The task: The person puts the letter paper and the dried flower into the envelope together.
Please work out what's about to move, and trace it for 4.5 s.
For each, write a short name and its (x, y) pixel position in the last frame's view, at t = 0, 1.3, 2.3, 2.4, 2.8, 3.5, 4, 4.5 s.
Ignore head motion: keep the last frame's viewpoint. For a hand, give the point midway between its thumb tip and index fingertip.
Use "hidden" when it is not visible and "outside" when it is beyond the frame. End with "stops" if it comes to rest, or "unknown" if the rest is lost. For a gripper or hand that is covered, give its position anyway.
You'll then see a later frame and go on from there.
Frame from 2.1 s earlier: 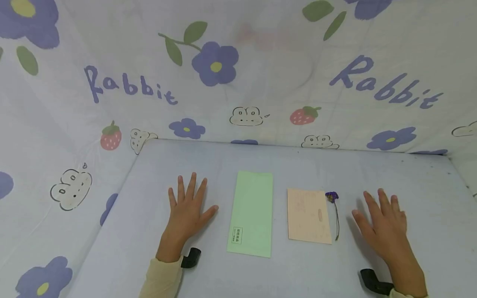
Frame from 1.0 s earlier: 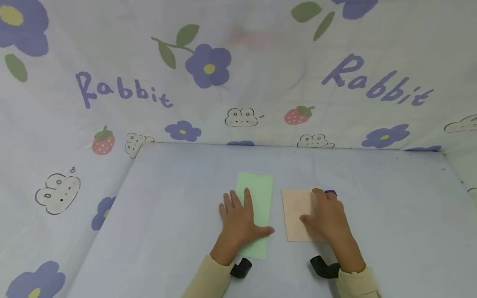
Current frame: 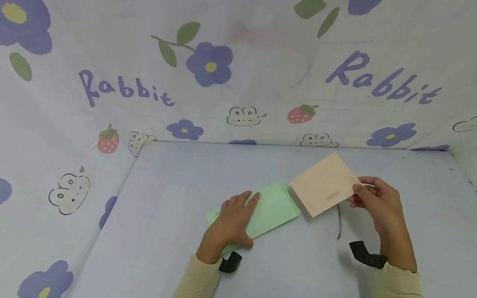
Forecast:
peach letter paper: (326, 185) (315, 183) (309, 187) (309, 187) (307, 190) (306, 194) (306, 197) (305, 198)
right hand: (346, 179) (336, 180) (330, 181) (329, 181) (326, 185) (318, 192) (314, 195) (311, 198)

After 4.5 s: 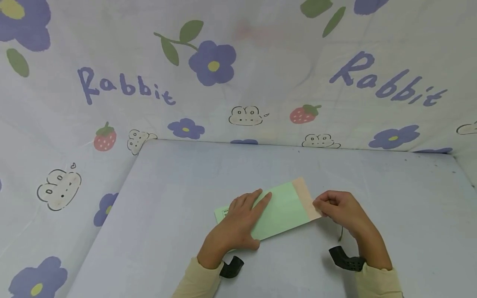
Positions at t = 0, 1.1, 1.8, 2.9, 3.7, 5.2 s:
light green envelope: (263, 214) (265, 215) (270, 222) (265, 217) stops
dried purple flower: (342, 231) (342, 231) (342, 231) (331, 203) (314, 184) (308, 196)
right hand: (312, 199) (303, 204) (303, 211) (332, 200) (315, 184) (318, 186)

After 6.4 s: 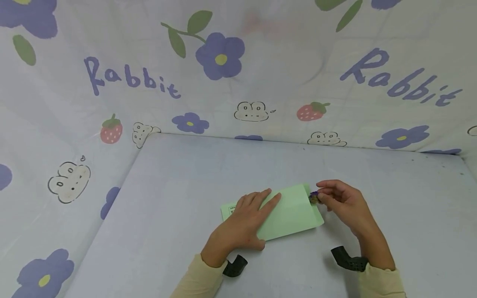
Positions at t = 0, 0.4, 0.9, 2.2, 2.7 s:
light green envelope: (271, 214) (273, 215) (273, 216) (273, 220) (275, 224)
right hand: (315, 186) (310, 189) (308, 194) (311, 197) (325, 196)

